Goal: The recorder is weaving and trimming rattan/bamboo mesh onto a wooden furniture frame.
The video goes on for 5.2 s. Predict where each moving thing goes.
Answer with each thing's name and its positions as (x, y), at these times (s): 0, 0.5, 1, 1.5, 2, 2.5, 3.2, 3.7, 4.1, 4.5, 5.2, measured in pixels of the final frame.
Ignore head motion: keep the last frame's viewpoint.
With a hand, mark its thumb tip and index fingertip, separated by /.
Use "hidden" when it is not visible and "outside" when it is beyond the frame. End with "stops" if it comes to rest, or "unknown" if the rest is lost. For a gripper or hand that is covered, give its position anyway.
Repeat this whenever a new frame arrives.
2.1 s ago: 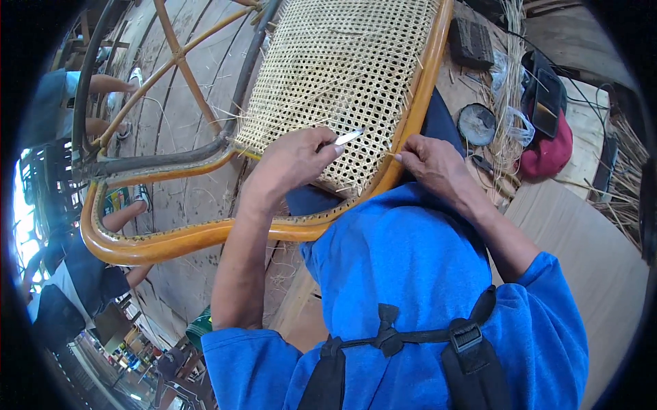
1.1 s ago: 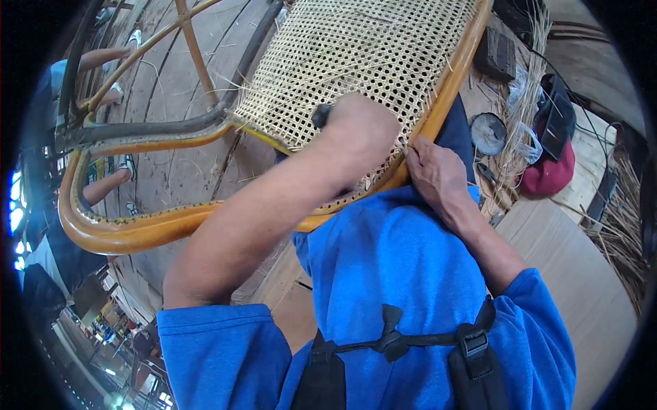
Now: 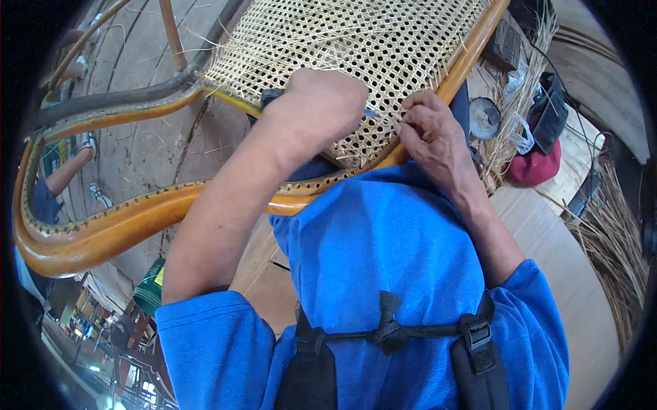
small knife with black wrapped handle: (320, 105) (331, 102) (320, 87) (302, 89) (302, 98) (274, 117) (340, 112) (340, 114) (333, 111) (366, 97) (363, 121)
thin rattan binding strand: (394, 121) (389, 117) (383, 113) (378, 109) hidden hidden (398, 137) (417, 125) (413, 119) (417, 111) (403, 118)
left hand: (348, 108)/(340, 109) (361, 117)/(353, 112) (345, 101)/(346, 96) (338, 96)/(325, 86) (346, 101)/(328, 93) (318, 108)/(295, 111) (359, 119)/(336, 113) (365, 121)/(343, 126) (349, 123)/(332, 128) (383, 91)/(372, 87) (400, 112)/(398, 118)
right hand: (404, 129)/(406, 124) (402, 128)/(404, 123) (400, 123)/(398, 116) (406, 118)/(405, 116) (400, 119)/(400, 116) (390, 112)/(403, 102) (403, 147)/(417, 151) (436, 129)/(454, 135) (427, 118)/(433, 117) (423, 113)/(428, 112) (415, 131)/(414, 116)

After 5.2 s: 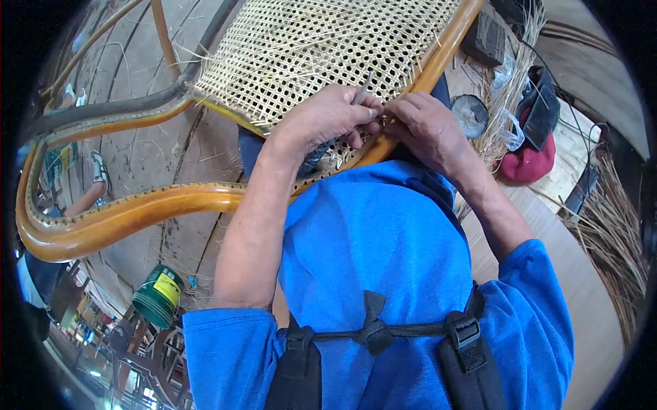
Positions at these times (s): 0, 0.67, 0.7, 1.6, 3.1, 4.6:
small knife with black wrapped handle: (341, 123) (348, 119) (349, 119) (342, 128) (360, 117) (311, 119)
left hand: (377, 112)/(377, 118) (383, 106)/(379, 118) (384, 107)/(380, 118) (377, 113)/(373, 121) (372, 113)/(363, 113) (330, 111)/(313, 108)
right hand: (394, 130)/(392, 115) (398, 119)/(394, 108) (399, 116)/(394, 106) (393, 115)/(390, 100) (407, 113)/(404, 97) (404, 121)/(403, 110)

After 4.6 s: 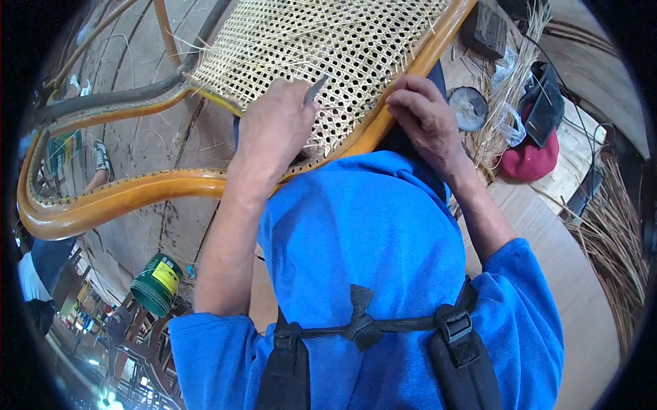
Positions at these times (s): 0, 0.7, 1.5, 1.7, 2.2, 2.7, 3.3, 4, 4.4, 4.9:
small knife with black wrapped handle: (300, 107) (302, 102) (289, 98) (291, 99) (418, 130) (415, 126) (428, 122) (436, 125) (438, 122) (422, 75)
left hand: (318, 98)/(302, 96) (325, 111)/(304, 120) (311, 105)/(290, 117) (319, 17)/(328, 41) (368, 94)/(359, 99) (366, 112)/(363, 107) (364, 104)/(362, 98) (364, 104)/(360, 99) (372, 113)/(370, 108) (303, 116)/(285, 117)
right hand: (395, 110)/(393, 98) (378, 105)/(381, 97) (396, 114)/(385, 100) (408, 104)/(394, 95) (412, 136)/(416, 129) (406, 128)/(407, 126) (418, 126)/(415, 132) (431, 120)/(422, 124) (432, 116)/(424, 120) (388, 93)/(401, 60)

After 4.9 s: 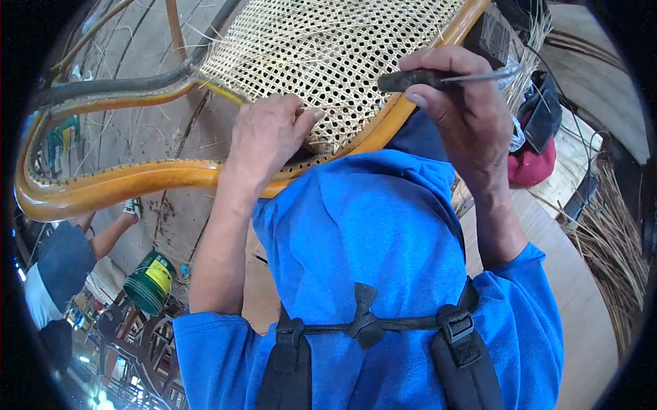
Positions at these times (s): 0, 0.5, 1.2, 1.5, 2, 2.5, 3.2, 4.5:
small knife with black wrapped handle: (439, 79) (408, 71) (445, 113) (288, 136) (226, 98) (281, 104) (347, 119) (341, 131)
short rattan stick: hidden hidden hidden hidden hidden hidden (419, 113) (388, 107)
left hand: (314, 114)/(295, 115) (317, 107)/(300, 115) (363, 108)/(338, 57) (288, 105)/(323, 110) (228, 88)/(239, 113) (297, 103)/(286, 101) (366, 110)/(344, 115) (364, 130)/(365, 126)
right hand: (407, 94)/(421, 64) (386, 96)/(388, 85) (437, 108)/(435, 100) (330, 167)/(312, 130) (329, 104)/(328, 97) (357, 80)/(359, 82) (429, 122)/(419, 125) (433, 206)/(446, 203)

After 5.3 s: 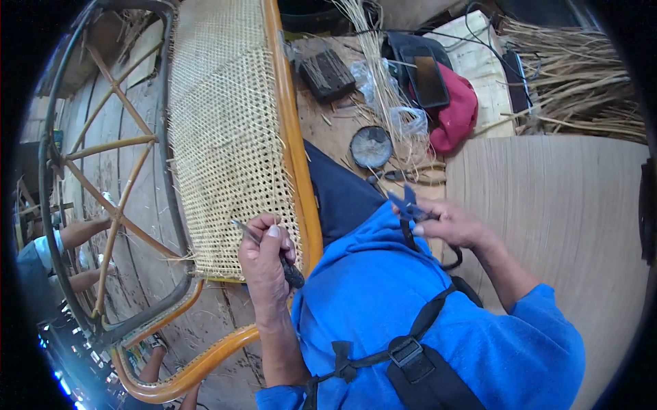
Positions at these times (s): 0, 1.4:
small knife with black wrapped handle: (269, 253) (301, 282)
metal scissors with black loop handles: (423, 221) (383, 216)
short rattan stick: (275, 217) (318, 252)
left hand: (273, 223)/(275, 222) (303, 250)/(307, 270)
right hand: (417, 228)/(401, 213) (362, 231)/(375, 222)

